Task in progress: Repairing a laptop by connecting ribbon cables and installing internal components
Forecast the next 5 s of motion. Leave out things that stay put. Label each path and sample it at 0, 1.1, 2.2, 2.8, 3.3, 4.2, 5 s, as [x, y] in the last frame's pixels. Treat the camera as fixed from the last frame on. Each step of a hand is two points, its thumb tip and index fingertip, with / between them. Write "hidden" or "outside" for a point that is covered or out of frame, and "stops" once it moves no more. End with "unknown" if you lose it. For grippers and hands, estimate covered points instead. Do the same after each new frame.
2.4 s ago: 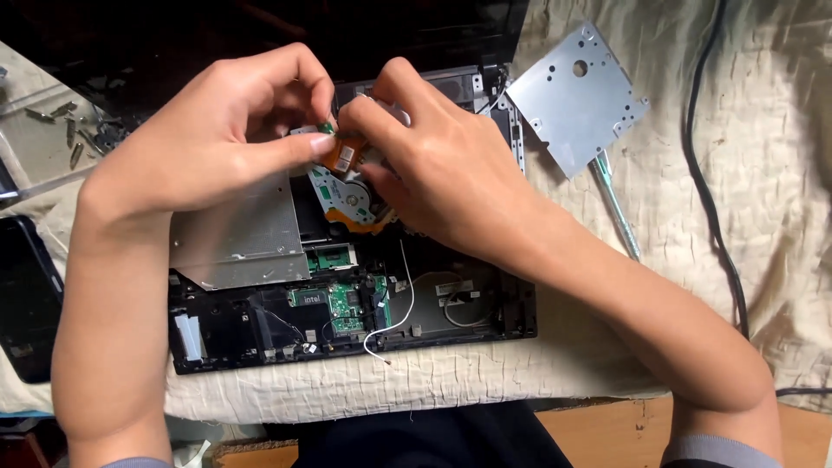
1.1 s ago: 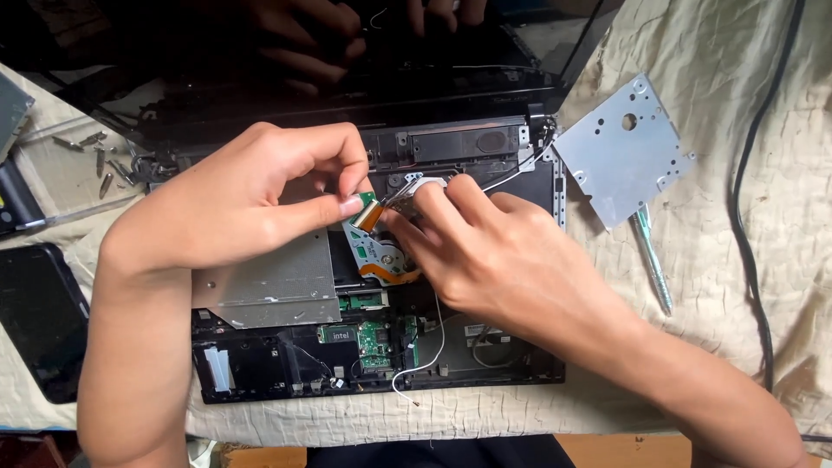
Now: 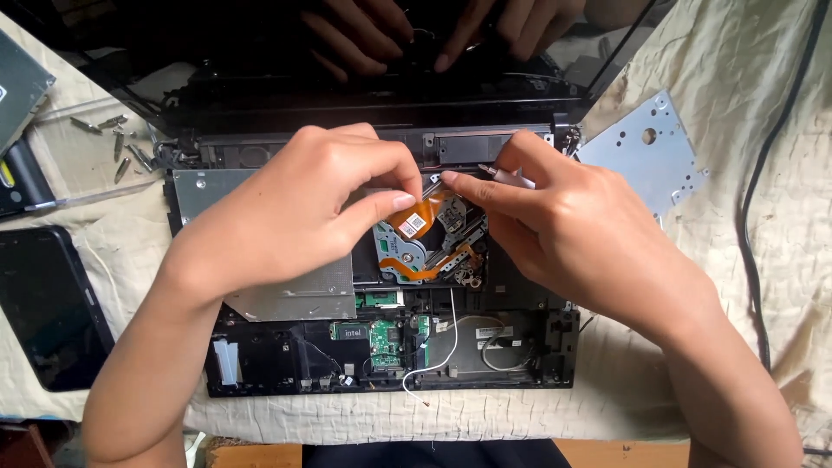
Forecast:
white precision screwdriver: [510, 178] [488, 175] [492, 170] [510, 176] [509, 205] [515, 199] [522, 195]
left hand: [405, 198]/[408, 199] [411, 207]/[416, 185] [401, 220]/[422, 207] [406, 212]/[418, 192] [406, 218]/[427, 207] [406, 218]/[427, 206] [416, 223]/[427, 210]
right hand: [507, 210]/[451, 179] [505, 223]/[450, 198] [467, 185]/[451, 169] [496, 176]/[476, 143] [489, 215]/[474, 197] [486, 211]/[475, 201] [486, 202]/[479, 206]

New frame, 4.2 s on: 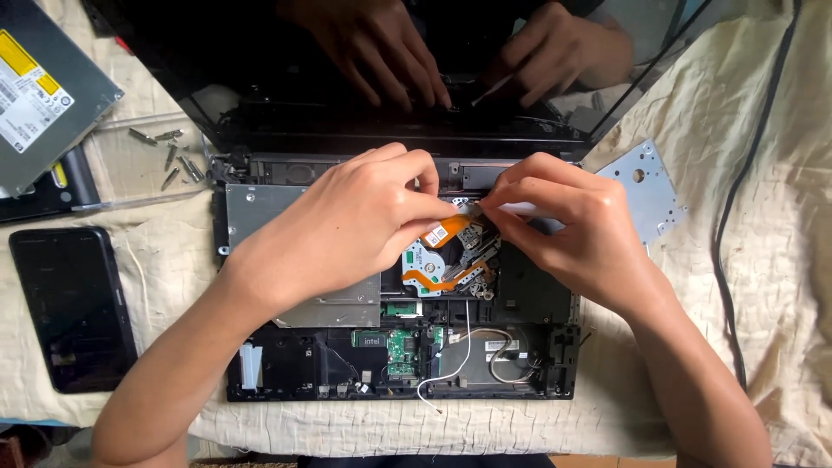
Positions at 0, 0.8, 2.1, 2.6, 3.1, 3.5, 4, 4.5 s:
white precision screwdriver: [524, 209] [530, 205] [509, 224] [472, 213] [504, 207] [511, 203] [545, 217] [547, 214]
left hand: [430, 223]/[448, 214] [437, 229]/[446, 218] [432, 226]/[446, 220] [432, 222]/[444, 225] [425, 224]/[437, 226] [428, 225]/[444, 213] [431, 218]/[438, 180] [428, 221]/[439, 172]
right hand: [499, 220]/[490, 210] [499, 211]/[494, 213] [494, 210]/[483, 220] [481, 234]/[464, 235] [506, 213]/[487, 218] [511, 208]/[507, 210] [511, 219]/[518, 210] [512, 219]/[518, 209]

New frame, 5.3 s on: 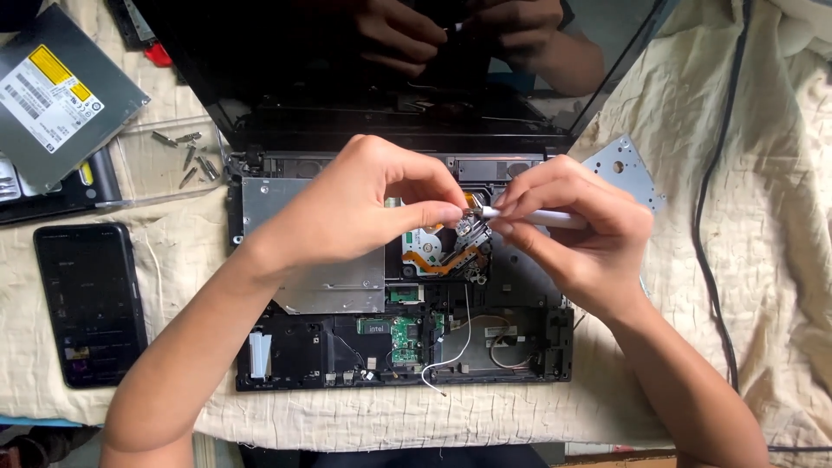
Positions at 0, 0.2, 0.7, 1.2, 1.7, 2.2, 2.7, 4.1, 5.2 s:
white precision screwdriver: [536, 217] [537, 215] [537, 216] [535, 194] [517, 191] [517, 196] [524, 200] [570, 167] [523, 167]
left hand: [453, 219]/[468, 215] [457, 218]/[479, 206] [463, 226]/[477, 229] [446, 197]/[464, 185] [437, 181]/[453, 165] [458, 187]/[475, 177] [459, 193]/[479, 183] [439, 185]/[435, 184] [439, 181]/[438, 170]
right hand: [500, 230]/[513, 219] [500, 227]/[512, 216] [499, 229]/[514, 217] [502, 202]/[516, 191] [489, 200]/[492, 188] [487, 197]/[480, 191] [490, 198]/[490, 201] [526, 168]/[532, 156] [488, 177]/[502, 165]

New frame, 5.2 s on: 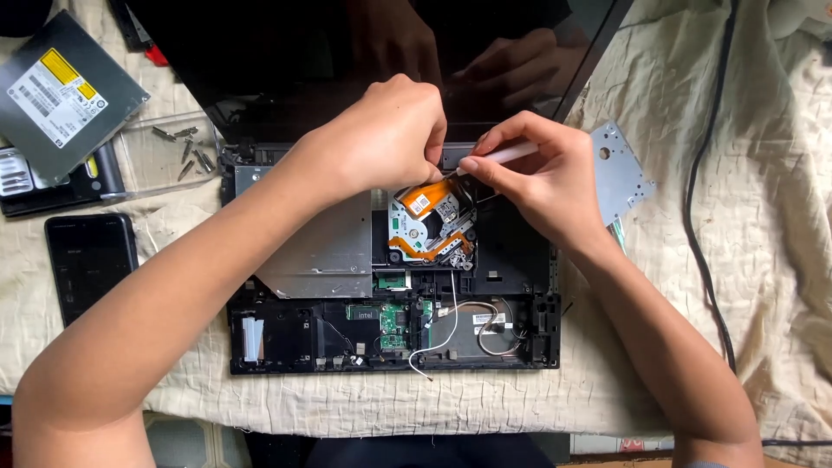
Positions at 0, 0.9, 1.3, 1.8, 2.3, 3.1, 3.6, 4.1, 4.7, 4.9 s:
left hand: [425, 175]/[423, 164] [427, 166]/[427, 157] [429, 177]/[427, 165] [428, 170]/[429, 174] [429, 176]/[436, 174] [418, 195]/[425, 189] [412, 201]/[427, 195] [407, 191]/[424, 188] [405, 209]/[432, 187] [409, 206]/[427, 190]

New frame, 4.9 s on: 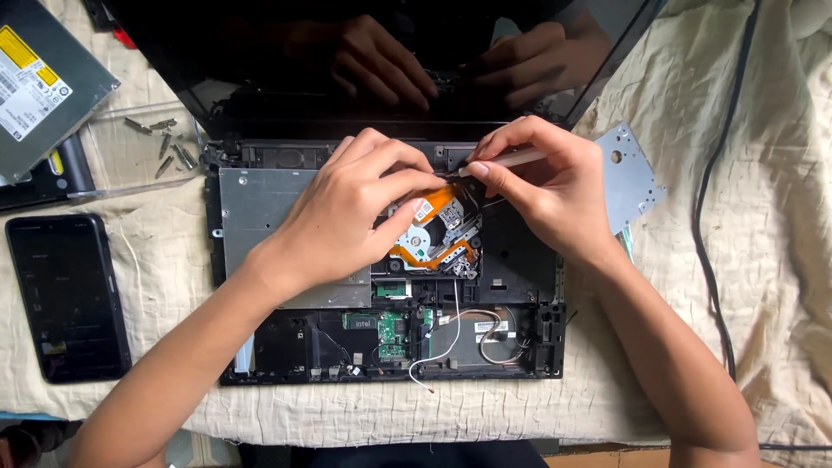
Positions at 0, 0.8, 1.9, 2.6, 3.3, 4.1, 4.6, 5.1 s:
white precision screwdriver: [512, 159] [514, 161] [511, 167] [515, 176] [486, 180] [489, 171] stops
left hand: [416, 202]/[435, 185] [420, 219]/[440, 204] [427, 215]/[435, 181] [430, 195]/[429, 196] [431, 189]/[428, 180] [421, 176]/[426, 167] [422, 171]/[428, 173] [423, 177]/[430, 174]
right hand: [476, 171]/[487, 160] [485, 169]/[490, 148] [486, 167]/[495, 155] [478, 184]/[478, 171] [446, 187]/[451, 175] [445, 184]/[455, 184] [452, 182]/[451, 187] [452, 181]/[454, 181]

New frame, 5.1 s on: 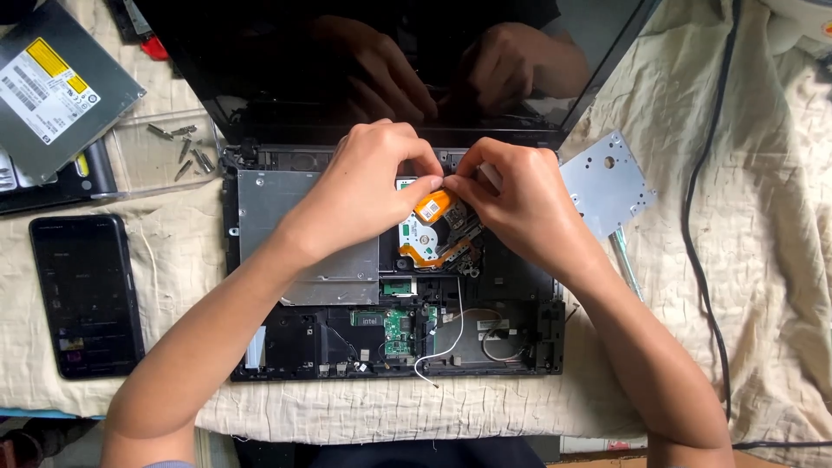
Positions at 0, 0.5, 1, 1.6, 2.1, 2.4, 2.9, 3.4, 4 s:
optical drive laser mechanism with orange ribbon cables: [439, 227] [438, 225] [439, 226] [441, 226] [440, 223] [440, 223] [435, 220] [439, 228] [490, 249]
optical drive with silver casing and open black tray: [363, 247] [363, 247] [363, 247] [363, 247] [363, 247] [363, 247] [353, 237] [335, 248] [371, 266]
white precision screwdriver: [490, 174] [496, 163] [506, 155] [520, 184] [532, 210] [542, 214] [476, 221] [500, 228] [570, 252]
left hand: [432, 178]/[438, 175] [429, 173]/[437, 170] [431, 170]/[437, 169] [412, 187]/[404, 173] [395, 181]/[383, 152] [356, 279]/[378, 168] [318, 271]/[357, 178] [287, 297]/[311, 202] [298, 315]/[336, 207]
right hand: [459, 182]/[461, 182] [451, 183]/[460, 167] [467, 149]/[465, 150] [470, 256]/[458, 193] [530, 237]/[531, 227] [520, 221]/[533, 223] [468, 274]/[442, 162] [482, 289]/[463, 155] [533, 326]/[534, 161]

